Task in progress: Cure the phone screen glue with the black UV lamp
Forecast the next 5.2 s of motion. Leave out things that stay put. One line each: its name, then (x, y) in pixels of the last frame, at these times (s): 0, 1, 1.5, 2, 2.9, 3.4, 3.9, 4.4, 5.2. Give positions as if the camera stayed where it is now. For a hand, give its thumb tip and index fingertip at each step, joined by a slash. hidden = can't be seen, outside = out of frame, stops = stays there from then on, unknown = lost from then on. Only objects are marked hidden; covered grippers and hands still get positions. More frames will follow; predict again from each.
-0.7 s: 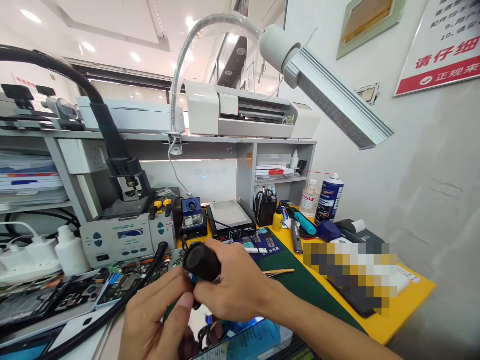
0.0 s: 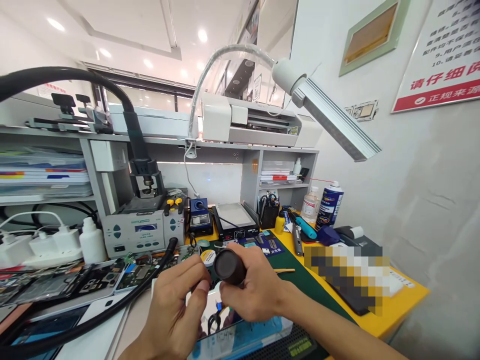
black UV flashlight with braided lanyard: (229, 280) (255, 275) (264, 283) (276, 288) (274, 277) (278, 279) (285, 278) (291, 272) (291, 260)
left hand: (203, 276)/(203, 301) (204, 279)/(204, 303) (205, 282)/(204, 306) (206, 285)/(208, 309) (207, 286)/(204, 310) (208, 289)/(206, 309) (213, 291)/(211, 308) (217, 293)/(222, 297) (221, 296)/(229, 293)
right hand: (225, 289)/(235, 277) (226, 276)/(241, 277) (246, 286)/(253, 288) (259, 287)/(265, 287) (259, 277)/(268, 270) (266, 275)/(271, 274) (272, 272)/(279, 272) (281, 264)/(287, 265) (296, 235)/(291, 251)

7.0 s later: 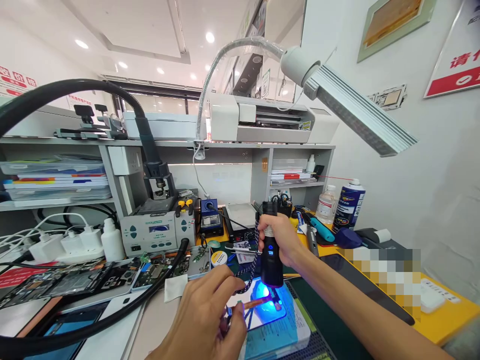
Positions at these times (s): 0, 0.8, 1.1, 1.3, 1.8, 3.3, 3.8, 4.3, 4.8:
black UV flashlight with braided lanyard: (271, 245) (264, 246) (263, 246) (264, 244) (262, 246) (271, 257) stops
left hand: (232, 301)/(246, 292) (235, 301)/(247, 292) (236, 302)/(246, 295) (237, 301)/(247, 293) (239, 302)/(248, 293) (240, 307)/(248, 303) (239, 307)/(249, 302) (240, 305)/(250, 302) (236, 296)/(244, 294)
right hand: (253, 211)/(254, 224) (244, 216)/(244, 227) (243, 217)/(243, 227) (244, 217)/(244, 227) (240, 218)/(241, 230) (254, 237)/(261, 251) (254, 240)/(262, 252) (256, 244)/(263, 255) (267, 242)/(263, 247)

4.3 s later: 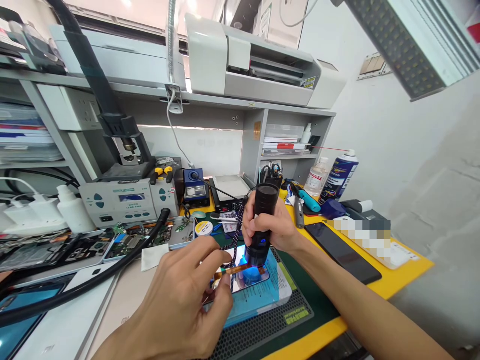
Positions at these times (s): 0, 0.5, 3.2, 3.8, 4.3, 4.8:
left hand: (222, 274)/(234, 271) (218, 265)/(228, 263) unknown
right hand: (243, 212)/(250, 224) (256, 209)/(251, 215) (277, 177)/(270, 196) stops

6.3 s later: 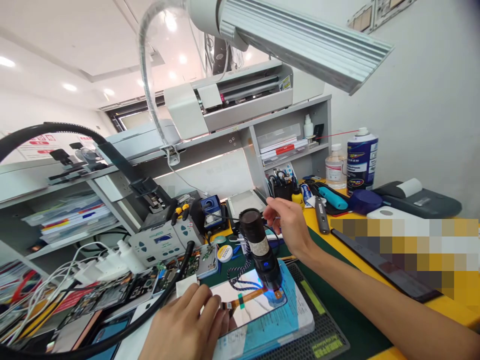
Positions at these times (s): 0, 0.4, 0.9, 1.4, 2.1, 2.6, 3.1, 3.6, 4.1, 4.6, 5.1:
left hand: (221, 313)/(216, 317) (220, 314)/(219, 319) (222, 317)/(223, 318) (211, 333)/(238, 308) (218, 328)/(245, 317) (216, 331)/(238, 297) (214, 320)/(235, 301) (236, 278)/(240, 280) (216, 248)/(219, 244) (227, 219)/(232, 200) (241, 232)/(255, 219)

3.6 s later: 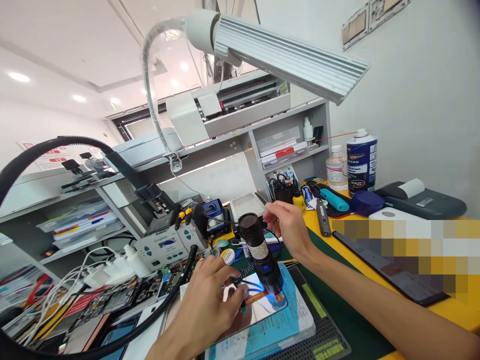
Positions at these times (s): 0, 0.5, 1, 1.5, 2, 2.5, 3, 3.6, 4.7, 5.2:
left hand: (237, 282)/(241, 283) (217, 252)/(220, 248) (226, 224)/(229, 206) (239, 236)/(253, 224) (242, 240)/(253, 234) (251, 243)/(262, 222) (254, 246)/(266, 217) (244, 234)/(237, 210) (241, 250)/(237, 247) (241, 258)/(240, 250)
right hand: (262, 200)/(266, 218) (262, 200)/(266, 218) (262, 200)/(265, 218) (261, 200)/(266, 219) (262, 201)/(266, 219) (261, 202)/(265, 220) (261, 202)/(265, 220) (261, 201)/(266, 219) (258, 202)/(264, 222) (261, 204)/(258, 225)

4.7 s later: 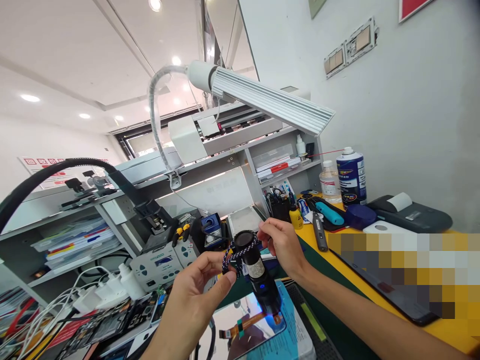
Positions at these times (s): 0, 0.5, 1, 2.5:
left hand: (237, 268)/(234, 265) (237, 276)/(237, 268) (228, 312)/(235, 308) (237, 352)/(243, 329)
right hand: (254, 218)/(260, 238) (256, 221)/(254, 241) (263, 265)/(238, 232) (230, 242)/(241, 254)

